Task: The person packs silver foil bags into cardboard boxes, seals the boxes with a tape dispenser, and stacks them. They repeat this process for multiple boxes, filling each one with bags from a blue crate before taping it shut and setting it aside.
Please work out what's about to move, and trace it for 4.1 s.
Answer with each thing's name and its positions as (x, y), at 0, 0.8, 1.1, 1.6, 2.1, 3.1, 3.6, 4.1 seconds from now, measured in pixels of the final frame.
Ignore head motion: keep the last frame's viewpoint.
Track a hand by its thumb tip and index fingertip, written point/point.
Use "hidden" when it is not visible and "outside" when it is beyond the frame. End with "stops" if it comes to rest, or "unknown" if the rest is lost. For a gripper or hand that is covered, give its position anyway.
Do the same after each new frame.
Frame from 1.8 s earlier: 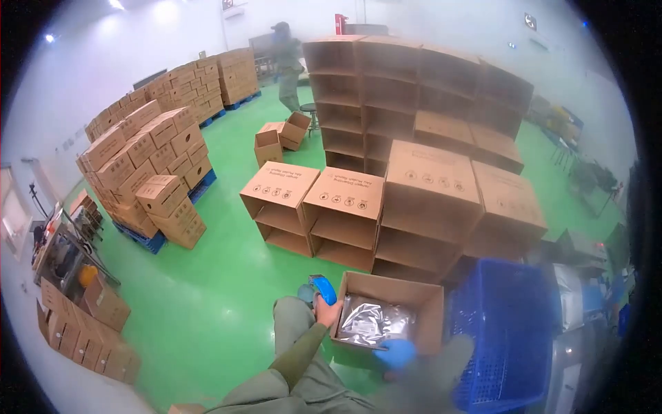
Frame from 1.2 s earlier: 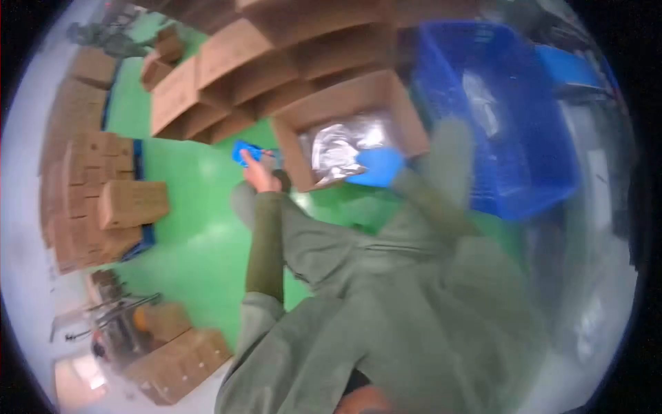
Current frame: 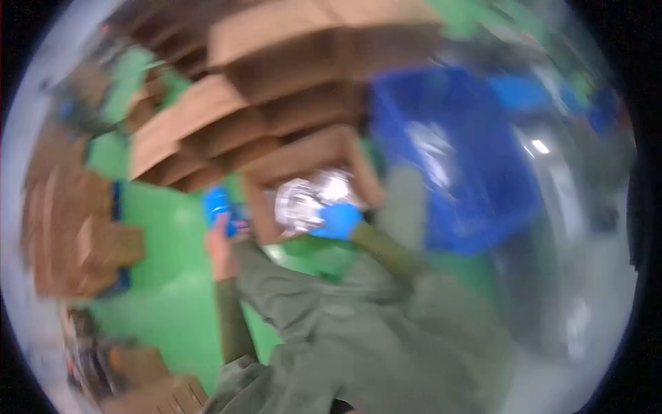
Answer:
blue tape dispenser: (219, 208) (238, 191) (206, 185) (241, 174) (245, 180) (240, 181) (243, 180) (248, 180)
left hand: (224, 215)/(235, 219) (260, 208)/(248, 206) (219, 188)/(214, 188) (255, 179)/(249, 183) (266, 184)/(256, 192) (261, 186)/(254, 193) (263, 186)/(256, 190) (268, 187)/(261, 189)
right hand: (315, 235)/(330, 225) (326, 197)/(340, 158) (342, 171)/(349, 144) (333, 229)/(340, 206) (338, 230)/(342, 201) (335, 226)/(340, 202) (343, 238)/(331, 214) (331, 239)/(330, 212)

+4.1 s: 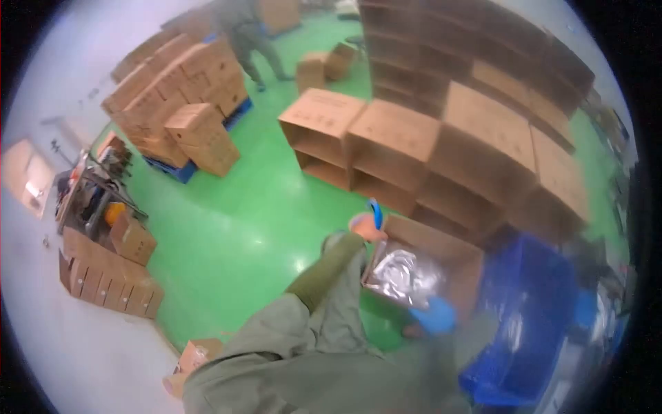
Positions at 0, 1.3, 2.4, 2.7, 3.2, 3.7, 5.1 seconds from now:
blue tape dispenser: (372, 216) (373, 214) (373, 215) (368, 214) (371, 215) (378, 207) (364, 228)
right hand: (407, 321)/(421, 301) (388, 308)/(398, 297) (386, 311)/(396, 298) (386, 309)/(394, 295) (388, 308)/(397, 295) (403, 287)/(423, 265) (516, 354)/(516, 357)

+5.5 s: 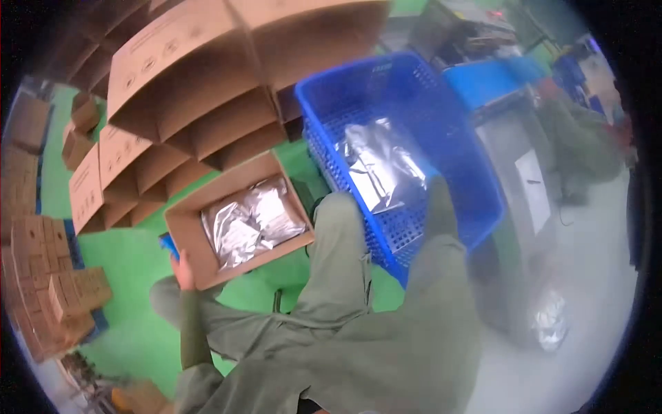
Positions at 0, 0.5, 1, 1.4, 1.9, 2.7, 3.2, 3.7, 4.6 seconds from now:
silver foil bag: (388, 160) (416, 141) (232, 190) (269, 211) stops
silver foil bag: hidden (362, 178) (362, 178) (362, 178) (371, 172) (316, 147) (213, 244) (228, 225) (224, 234)
right hand: (414, 157)/(418, 157) (417, 167)/(427, 146) (229, 213)/(222, 192) (325, 212)/(331, 199) (387, 168)/(395, 174) (357, 147)/(366, 120) (213, 263)/(207, 238) (226, 266)/(213, 240) (371, 176)/(385, 177)

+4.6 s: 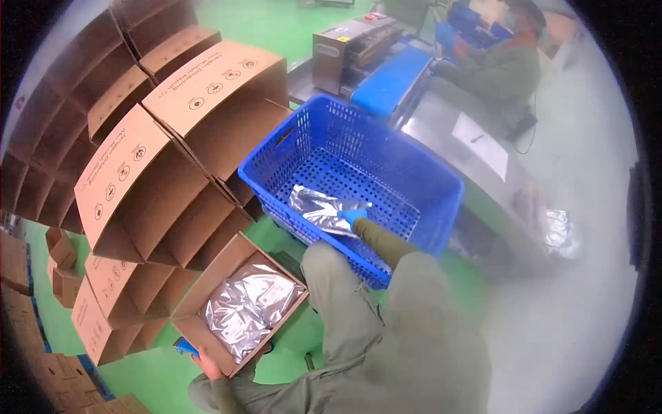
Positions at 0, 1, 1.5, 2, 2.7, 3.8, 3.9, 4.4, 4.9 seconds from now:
blue tape dispenser: (187, 347) (190, 348) (190, 346) (191, 349) (178, 346) (229, 321) (222, 332) (233, 324) (203, 322)
silver foil bag: (326, 210) (193, 297) (250, 293) (240, 297) (222, 305) (222, 305) (222, 305) hidden hidden
left hand: (200, 347)/(197, 343) (202, 341)/(199, 344) (208, 343)/(203, 347) (209, 342)/(199, 348) (191, 339)/(185, 341) (245, 334)/(233, 332) (239, 344)/(227, 342) (248, 334)/(227, 332) (204, 327)/(199, 321)
right hand: (335, 215)/(348, 210) (184, 303)/(175, 290) (260, 324)/(234, 306) (245, 344)/(234, 334) (262, 277)/(253, 251) (258, 337)/(257, 294) (260, 338)/(262, 296) (256, 331)/(257, 296) (211, 291)/(198, 269)

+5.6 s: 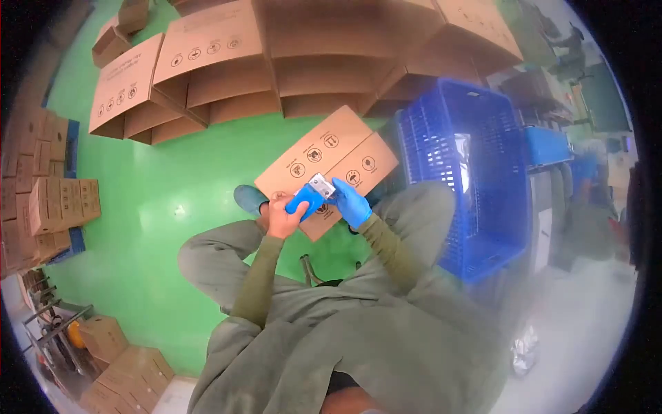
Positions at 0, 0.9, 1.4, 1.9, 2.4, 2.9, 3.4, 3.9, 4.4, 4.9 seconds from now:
blue tape dispenser: (309, 197) (337, 165) (294, 205) (274, 221) (279, 227) (258, 190) (248, 178) (242, 166) (251, 188) (156, 232)
printed cardboard box: (327, 171) (327, 175) (322, 176) (328, 173) (328, 173) (323, 167) (320, 165) (316, 163) (378, 185) (378, 185)
printed cardboard box: (346, 23) (346, 23) (346, 23) (346, 23) (346, 23) (346, 23) (346, 23) (346, 23) (346, 23) (324, 99)
left hand: (307, 204)/(299, 200) (342, 170)/(328, 179) (295, 212)/(286, 207) (278, 230)/(265, 237) (279, 221)/(272, 232) (284, 193)/(273, 188) (274, 180)/(267, 180) (262, 169)/(254, 169) (271, 199)/(263, 190) (157, 248)/(175, 234)
right hand: (339, 180)/(322, 181) (378, 133)/(380, 134) (355, 123)/(372, 133) (337, 128)/(357, 108) (287, 203)/(286, 164) (373, 142)/(383, 150) (367, 147)/(377, 154) (365, 160)/(379, 166) outside (356, 189)/(355, 180)

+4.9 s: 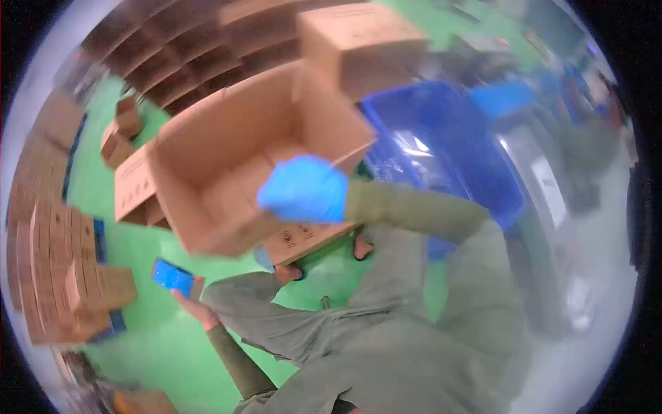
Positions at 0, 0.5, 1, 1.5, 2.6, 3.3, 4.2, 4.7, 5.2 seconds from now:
blue tape dispenser: (174, 277) (190, 244) (193, 245) (192, 237) (186, 214) (197, 215) (193, 210) (193, 207) (188, 211)
printed cardboard box: (259, 157) (274, 202) (272, 212) (277, 205) (292, 197) (288, 200) (288, 198) (285, 192) (276, 198)
silver foil bag: (408, 155) (408, 155) (419, 190) (443, 146) (276, 217) (276, 217) (276, 217) hidden hidden
silver foil bag: hidden (418, 145) (418, 145) (418, 145) (418, 145) (414, 179) (299, 133) (320, 195) (320, 195)
silver foil bag: hidden hidden hidden hidden hidden (517, 91) (517, 91) (517, 91) (402, 173)
left hand: (175, 288)/(189, 280) (206, 242)/(204, 238) (207, 245)/(207, 241) (209, 239)/(206, 233) (210, 221)/(203, 220) (214, 214)/(210, 212) (210, 212)/(207, 215) (206, 202)/(204, 202) (199, 206)/(198, 215)
right hand: (288, 209)/(286, 203) (482, 377)/(489, 365) (429, 178)/(428, 164) (452, 140)/(452, 137) (409, 109)/(410, 111) (425, 187)/(434, 178) (316, 118)/(305, 97) (455, 189)/(457, 191) (414, 189)/(418, 195)

